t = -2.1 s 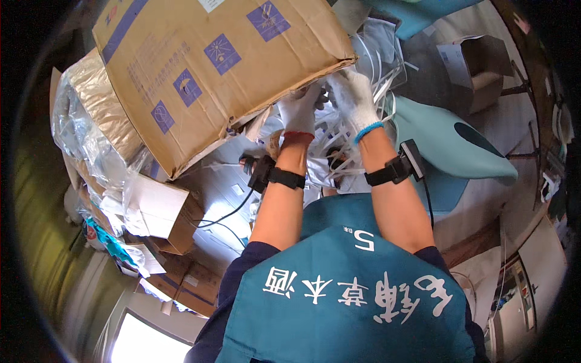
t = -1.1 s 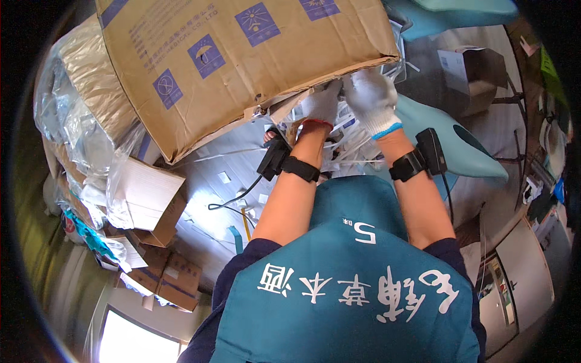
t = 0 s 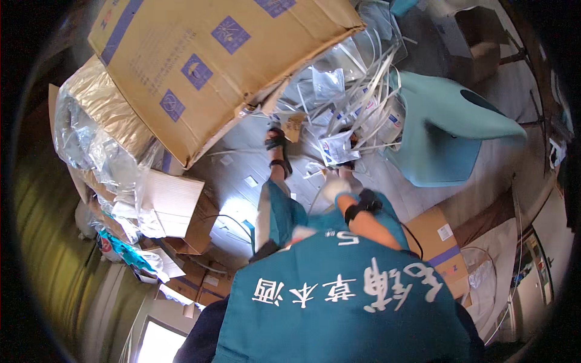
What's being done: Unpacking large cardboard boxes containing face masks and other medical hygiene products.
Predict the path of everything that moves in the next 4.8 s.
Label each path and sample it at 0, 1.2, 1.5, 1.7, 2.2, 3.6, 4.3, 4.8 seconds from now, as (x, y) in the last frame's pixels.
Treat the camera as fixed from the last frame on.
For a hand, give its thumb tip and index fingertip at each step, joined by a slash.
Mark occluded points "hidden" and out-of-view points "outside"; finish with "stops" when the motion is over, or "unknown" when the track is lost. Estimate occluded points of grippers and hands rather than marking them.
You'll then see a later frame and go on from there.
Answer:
large cardboard box with purple stripe: (213, 64) (213, 64) (209, 57) (259, 37) (252, 54) (258, 50) (229, 63) (241, 63)
left hand: (283, 222)/(280, 215) (299, 136)/(297, 130) (256, 168)/(257, 161) (299, 162)/(309, 156) (308, 82)/(304, 64) (323, 65)/(320, 58) (298, 66)/(297, 61) (310, 65)/(311, 57)
right hand: (309, 186)/(310, 182) (294, 109)/(296, 110) (302, 51)/(301, 50) (341, 49)/(340, 49) (320, 61)/(315, 58) (326, 47)/(326, 43) (302, 55)/(303, 50) (312, 53)/(312, 48)

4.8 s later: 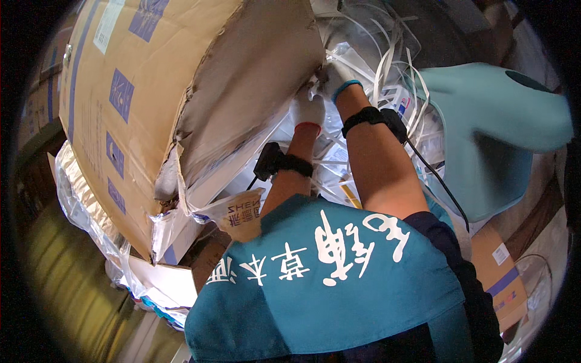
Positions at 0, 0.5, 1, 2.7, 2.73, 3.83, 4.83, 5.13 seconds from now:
large cardboard box with purple stripe: (186, 113) (189, 109) (183, 114) (161, 138) (165, 138) (117, 113) (95, 109) (86, 129)
left hand: (314, 92)/(314, 82) (316, 94)/(314, 87) (324, 103)/(322, 111) (228, 219)/(213, 207) (221, 222)/(205, 210) (216, 177)/(211, 176) (211, 163)/(207, 156) (199, 173)/(195, 168)
right hand: (315, 77)/(314, 71) (329, 69)/(321, 73) (323, 76)/(315, 80) (248, 131)/(222, 125) (245, 131)/(217, 124) (243, 160)/(237, 143) (243, 163)/(240, 159) (201, 148)/(225, 92)

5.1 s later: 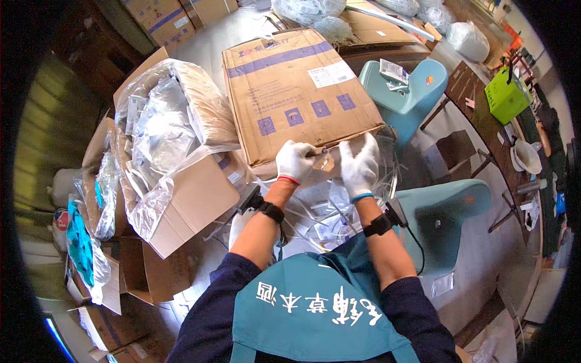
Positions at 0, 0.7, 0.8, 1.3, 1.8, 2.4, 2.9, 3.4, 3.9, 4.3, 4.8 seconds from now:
large cardboard box with purple stripe: (301, 98) (300, 99) (299, 98) (297, 99) (299, 99) (299, 121) (290, 93) stops
short piece of printed packing tape: (270, 43) (270, 43) (270, 43) (270, 43) (270, 43) (270, 43) (269, 52) (277, 51) (279, 52) (274, 50) (270, 36)
left hand: (316, 154)/(314, 152) (247, 60)/(242, 55) (250, 56)/(246, 52) (260, 51)/(253, 55) (259, 51)/(257, 54) (263, 44)/(262, 51) (263, 44)/(265, 50) (270, 50)/(275, 50) (275, 48)/(273, 48) (276, 51)/(276, 57) (271, 38)/(266, 39)
right hand: (344, 142)/(356, 137) (338, 151)/(332, 166) (338, 159)/(334, 171) (341, 166)/(341, 178) (345, 173)/(342, 186) (344, 169)/(345, 178) (307, 76)/(304, 69) (300, 59)/(288, 50) stops

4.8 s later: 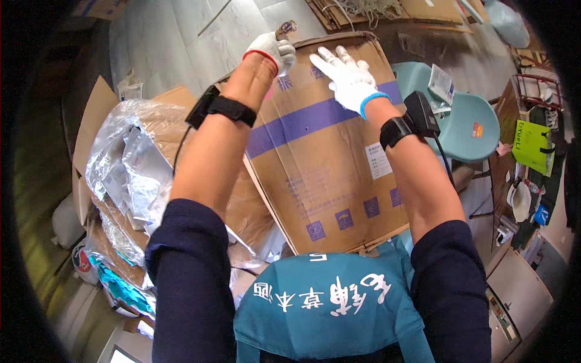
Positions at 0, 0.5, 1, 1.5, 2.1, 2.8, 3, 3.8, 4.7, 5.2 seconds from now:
large cardboard box with purple stripe: (322, 150) (324, 148) (337, 156) (338, 171) (326, 208) (319, 169) (335, 182) (332, 199) (346, 210) (352, 199)
white plastic packing strap: hidden hidden hidden hidden (377, 215) (377, 215) (377, 215) (372, 263) (256, 191) (277, 214)
left hand: (287, 32)/(281, 41) (301, 36)/(290, 28) (276, 35)/(275, 35) (280, 71)/(275, 70) (342, 302)/(343, 308) (360, 298)/(364, 305) (360, 287)/(359, 293) (319, 265)/(312, 259) (288, 220)/(285, 209) (348, 268)/(355, 256)
right hand: (335, 80)/(316, 57) (339, 79)/(320, 56) (369, 228)/(382, 229) (374, 250)/(372, 252) (342, 250)/(344, 245) (333, 227)/(333, 221) (366, 242)/(361, 231) (410, 206)/(411, 193) (385, 245)/(401, 239) (360, 239)/(364, 239)

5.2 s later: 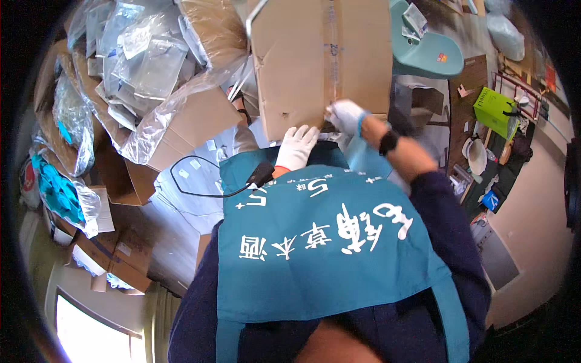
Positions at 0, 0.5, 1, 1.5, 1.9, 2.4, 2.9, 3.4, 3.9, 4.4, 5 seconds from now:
large cardboard box with purple stripe: (322, 68) (325, 62) (325, 69) (324, 72) (322, 74) (315, 66) (315, 59) (312, 57) (324, 61) (330, 46) (282, 43)
left hand: (307, 147)/(317, 133) (327, 142)/(331, 128) (333, 136)/(325, 136) (329, 121)/(334, 110) (319, 101)/(324, 98) (335, 137)/(333, 134) (324, 137)/(329, 128) (300, 141)/(299, 138) (288, 154)/(290, 145) (273, 192)/(270, 183) (228, 201)/(225, 196)
right hand: (324, 117)/(328, 120) outside/(394, 0) (338, 128)/(356, 122) (345, 124)/(357, 118) (342, 128)/(356, 119) (340, 123)/(351, 112) (339, 122)/(348, 112) (337, 126)/(348, 114) (337, 126)/(347, 115) (355, 84)/(370, 82) outside

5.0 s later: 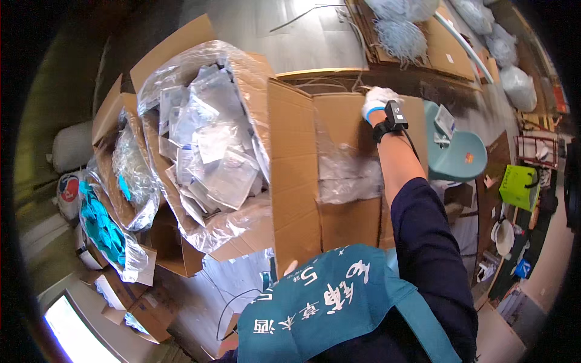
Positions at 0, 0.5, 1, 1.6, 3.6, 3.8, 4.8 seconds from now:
large cardboard box with purple stripe: (336, 172) (347, 168) (348, 169) (341, 169) (355, 166) (354, 160) (348, 158)
left hand: (278, 291)/(275, 287) (282, 279)/(280, 274) (295, 267)/(292, 261) (295, 237)/(291, 231) (354, 96)/(354, 93) (355, 93)/(355, 89) (358, 93)/(360, 88)
right hand: (380, 97)/(383, 95) (374, 86)/(382, 90) (382, 98)/(385, 98) (375, 100)/(380, 91) (381, 98)/(384, 99) stops

